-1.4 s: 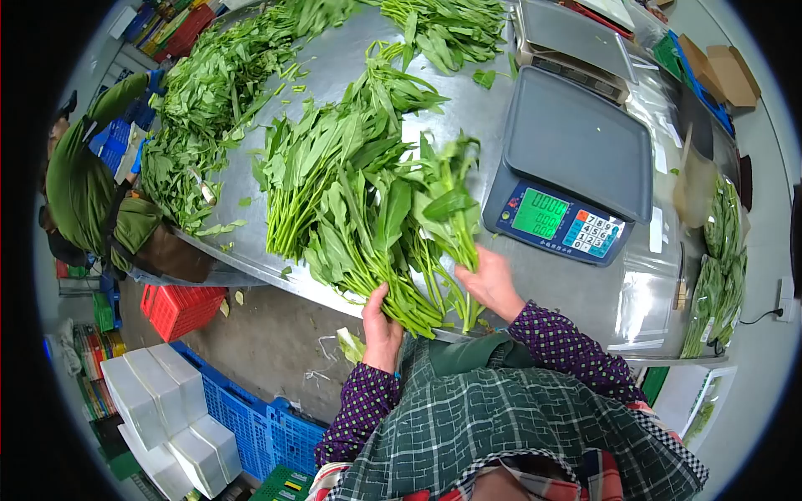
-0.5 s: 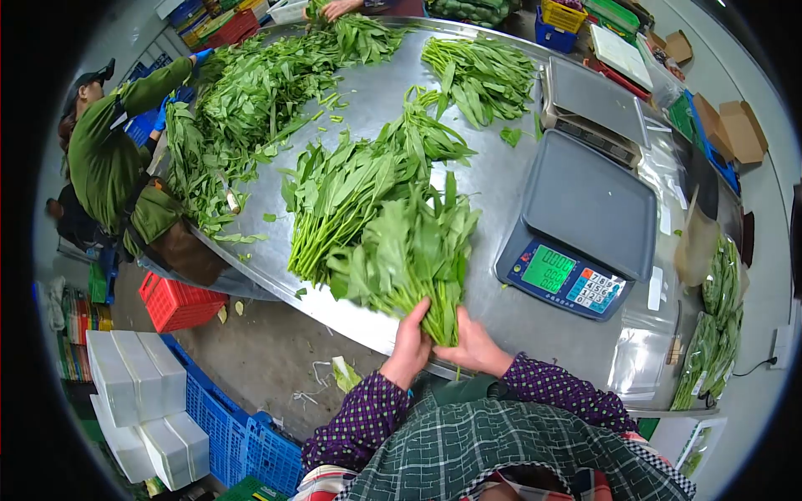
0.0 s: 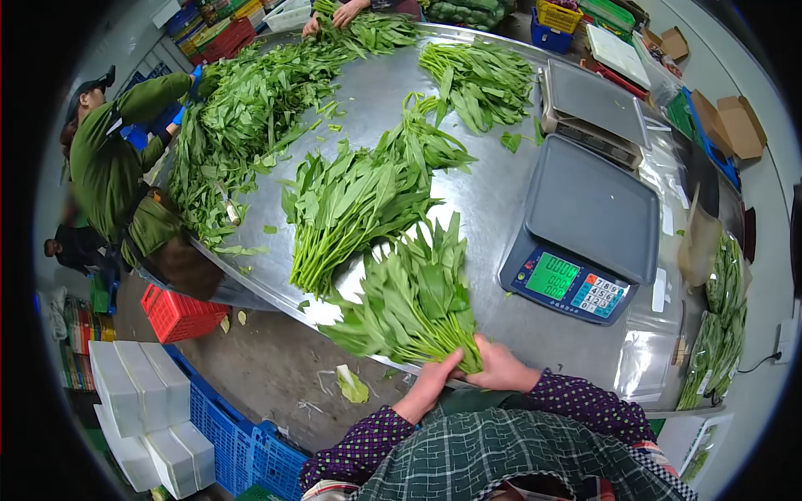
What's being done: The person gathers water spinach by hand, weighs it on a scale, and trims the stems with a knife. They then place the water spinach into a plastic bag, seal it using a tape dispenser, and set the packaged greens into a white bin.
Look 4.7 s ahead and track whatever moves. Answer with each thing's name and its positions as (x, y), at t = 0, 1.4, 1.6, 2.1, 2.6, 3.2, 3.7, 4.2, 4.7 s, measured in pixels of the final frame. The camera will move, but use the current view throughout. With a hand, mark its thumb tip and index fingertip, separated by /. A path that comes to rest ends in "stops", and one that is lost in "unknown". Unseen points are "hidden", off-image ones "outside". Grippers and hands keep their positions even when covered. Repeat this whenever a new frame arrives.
large bunch of water spinach: (414, 301) (437, 310) (449, 314) (452, 317) (453, 316) (450, 320) (453, 318) (460, 314) (424, 210)
left hand: (457, 350)/(463, 348) (404, 216)/(401, 209) (395, 225)/(393, 219) (394, 230)/(396, 224) (395, 247)/(399, 237) (395, 230)/(394, 226) (276, 267)/(266, 260) (323, 253)/(301, 238) (370, 274)/(358, 262)
right hand: (466, 374)/(470, 342) (490, 379)/(496, 353) (506, 378)/(512, 354) (512, 377)/(516, 355) (515, 379)/(515, 355) (509, 381)/(511, 355) (510, 381)/(510, 358) (521, 377)/(518, 341) (400, 277)/(410, 257)

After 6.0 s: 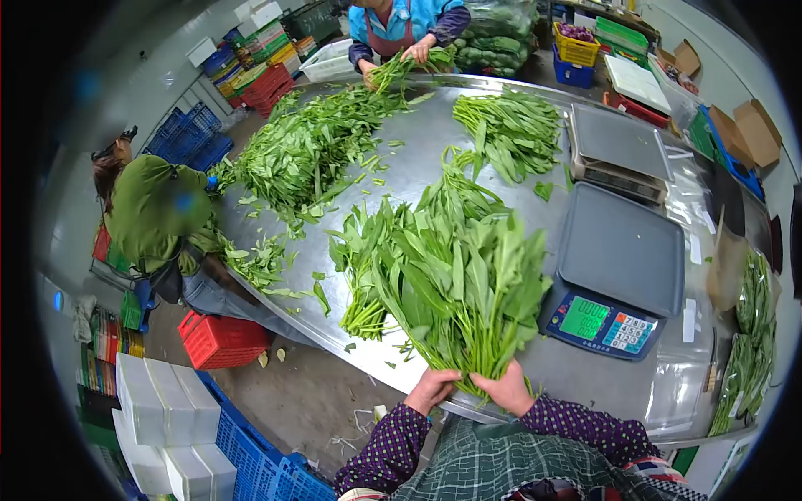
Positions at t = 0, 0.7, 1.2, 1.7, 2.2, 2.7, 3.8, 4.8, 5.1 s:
large bunch of water spinach: (474, 294) (483, 309) (466, 377) (497, 364) (502, 366) (497, 367) (489, 376) (487, 376) (493, 371)
few water spinach stalks: hidden hidden hidden hidden hidden hidden hidden (208, 307) (274, 456)
left hand: (460, 375)/(463, 353) (514, 411)/(518, 387) (433, 407)/(431, 384) (358, 323)/(353, 315) (408, 358)/(393, 343) (404, 369)/(394, 353) (386, 398)/(390, 373) (94, 241)/(82, 212) (172, 497)/(177, 458)
right hand: (472, 376)/(477, 355) (518, 405)/(516, 373) (527, 445)/(520, 411) (527, 449)/(524, 416) (528, 449)/(523, 418) (530, 453)/(526, 423) (530, 456)/(525, 429) (524, 452)/(523, 420) (528, 444)/(523, 410)

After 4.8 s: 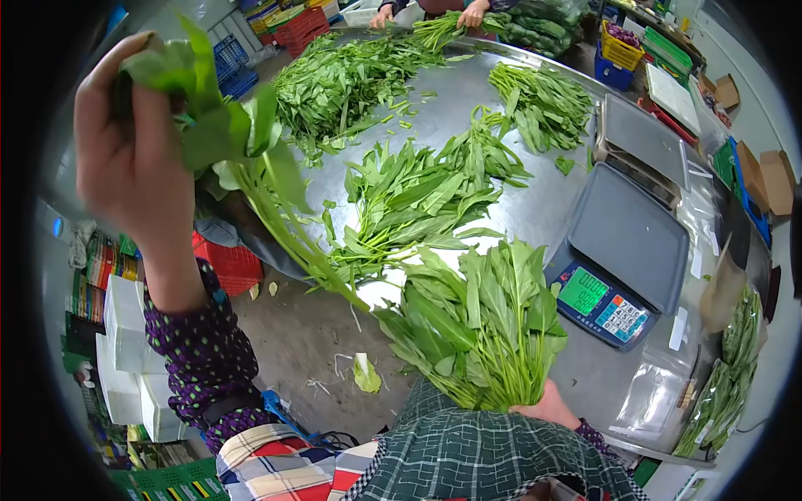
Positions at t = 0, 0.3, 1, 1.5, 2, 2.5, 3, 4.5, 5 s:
large bunch of water spinach: (482, 326) (488, 321) (587, 257) (636, 224) stops
few water spinach stalks: (238, 163) (263, 345) (546, 291) (598, 297) (621, 268) (564, 242) (528, 248) (514, 292) (476, 248)
left hand: (142, 72)/(139, 46) (128, 381)/(150, 319) (558, 350)/(557, 333) (589, 281)/(600, 269) (604, 244)/(619, 223) (535, 218)/(552, 194) (510, 192)/(517, 172) (380, 258)/(379, 255) (406, 256)/(414, 240)
right hand: (505, 412)/(510, 378) (512, 403)/(512, 367) (586, 356)/(600, 309) (637, 267)/(664, 249) (498, 339)/(509, 309) (476, 331)/(468, 286) (482, 298)/(478, 302) (515, 316)/(530, 288) (456, 268)/(476, 254)

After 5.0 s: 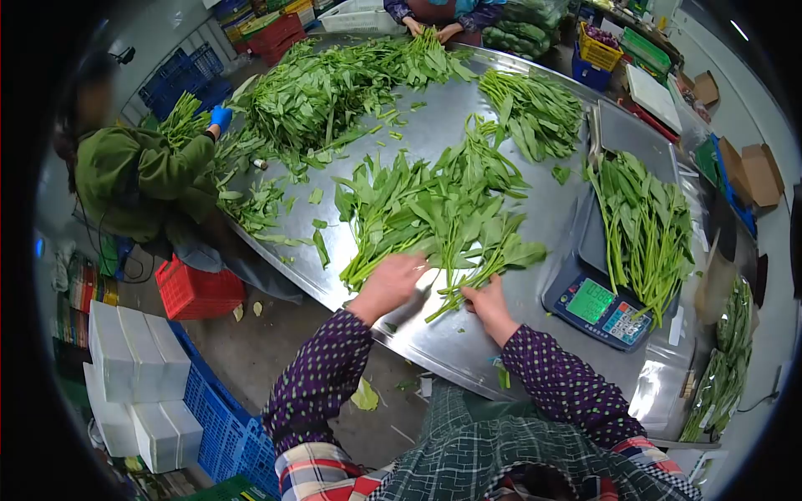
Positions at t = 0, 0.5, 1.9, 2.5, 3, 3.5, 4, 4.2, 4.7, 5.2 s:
large bunch of water spinach: (642, 228) (642, 228) (642, 228) (642, 228) (647, 234) (651, 243) (652, 244) (646, 243) (640, 241) (631, 241)
few water spinach stalks: (482, 266) (459, 252) hidden hidden hidden hidden hidden hidden hidden hidden
water spinach sprig: hidden hidden (627, 187) (574, 327) stops
wooden-handled knife: (691, 373) (691, 373) (691, 373) (691, 373) (691, 373) (691, 373) (691, 373) (691, 373) (703, 368) (657, 297)
left hand: (413, 280)/(422, 262) (435, 296)/(422, 287) (686, 310)/(684, 283) (578, 293)/(555, 288) (649, 240)/(625, 236) (625, 259)/(604, 245) (641, 275)/(669, 284) (628, 278)/(659, 285) (630, 282)/(641, 285) (628, 272)/(652, 274)
right hand: (464, 288)/(482, 271) (449, 292)/(454, 266) (664, 321)/(663, 319) (697, 356)/(702, 350) (652, 249)/(641, 250) (694, 293)/(687, 285) (684, 384)/(689, 382) (685, 390)/(687, 388) (693, 380)/(699, 377) (670, 304)/(672, 289)

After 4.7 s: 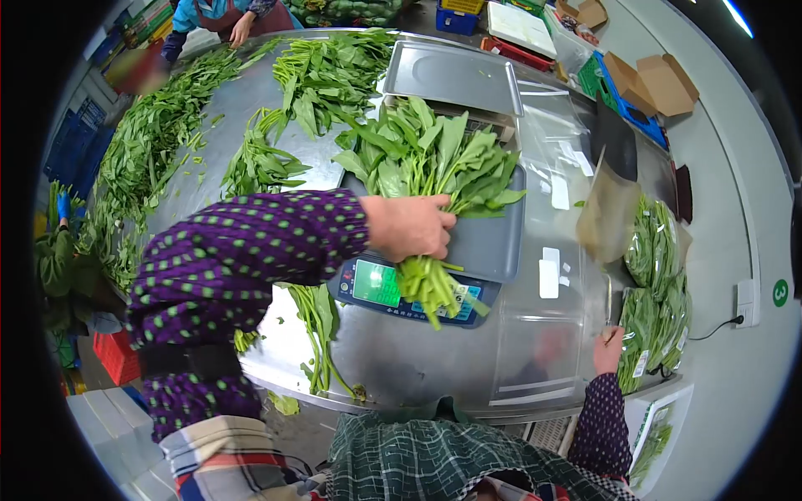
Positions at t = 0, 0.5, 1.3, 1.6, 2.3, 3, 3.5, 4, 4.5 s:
water spinach sprig: (320, 332) (320, 332) (320, 332) (320, 332) (286, 293) (284, 305) (286, 282) (359, 216) hidden
wooden-handled knife: (609, 319) (437, 274) (457, 280) (440, 341) (420, 389) (414, 377) (412, 389) stops
translucent tan plastic sheet: (608, 213) (608, 213) (608, 213) (608, 213) (608, 213) (608, 213) (608, 213) (601, 209) (552, 318)
left hand: (405, 257)/(425, 255) (401, 243)/(438, 239) (409, 248)/(424, 247) (405, 246)/(445, 236) (303, 339)/(303, 328) (288, 348)/(276, 344) (280, 349)/(277, 347) (372, 283)/(366, 287) (419, 226)/(396, 222)
right hand: (599, 335)/(607, 330) (472, 277)/(464, 257) (486, 286)/(480, 272) (468, 347)/(462, 334) (444, 402)/(446, 387) (428, 403)/(438, 389) (567, 320)/(575, 310) (611, 242)/(621, 243) (590, 345)/(595, 340)

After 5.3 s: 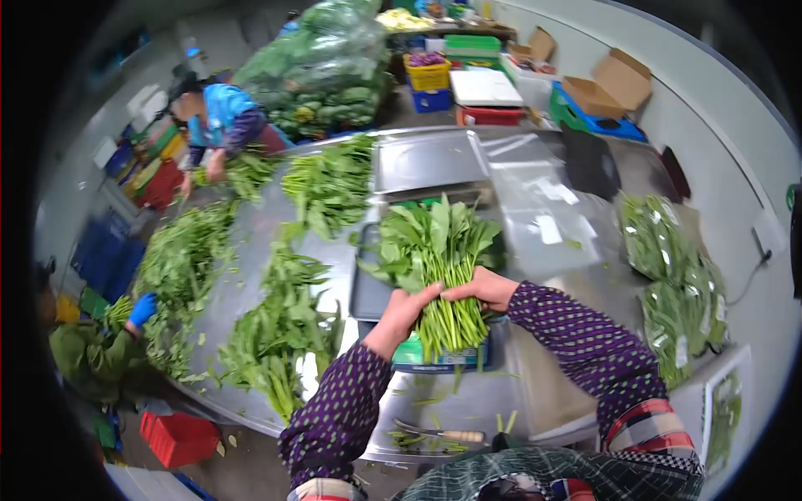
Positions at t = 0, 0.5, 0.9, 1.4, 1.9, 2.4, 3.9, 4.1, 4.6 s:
large bunch of water spinach: (441, 269) (571, 352) (576, 347) (566, 351) (568, 349) (565, 350) (578, 347) (575, 344) (568, 352)
long spinach leaf: hidden hidden hidden hidden (548, 327) (548, 271) (413, 389) stops
leafy spinach piece: hidden hidden hidden hidden hidden hidden (563, 321) (568, 325) (582, 253)
left hand: (440, 283)/(434, 278) (538, 336)/(548, 309) (529, 342)/(528, 322) (581, 369)/(578, 343) (577, 372)/(576, 349) (577, 373)/(579, 351) (565, 340)/(562, 331) (584, 343)/(586, 326) (581, 365)/(583, 348)
right hand: (446, 295)/(438, 280) (577, 318)/(560, 307) (599, 302)/(597, 296) (526, 288)/(527, 282) (559, 316)/(565, 306) (548, 257)/(548, 256) (575, 323)/(573, 317) (572, 321)/(567, 314) (583, 253)/(582, 246)

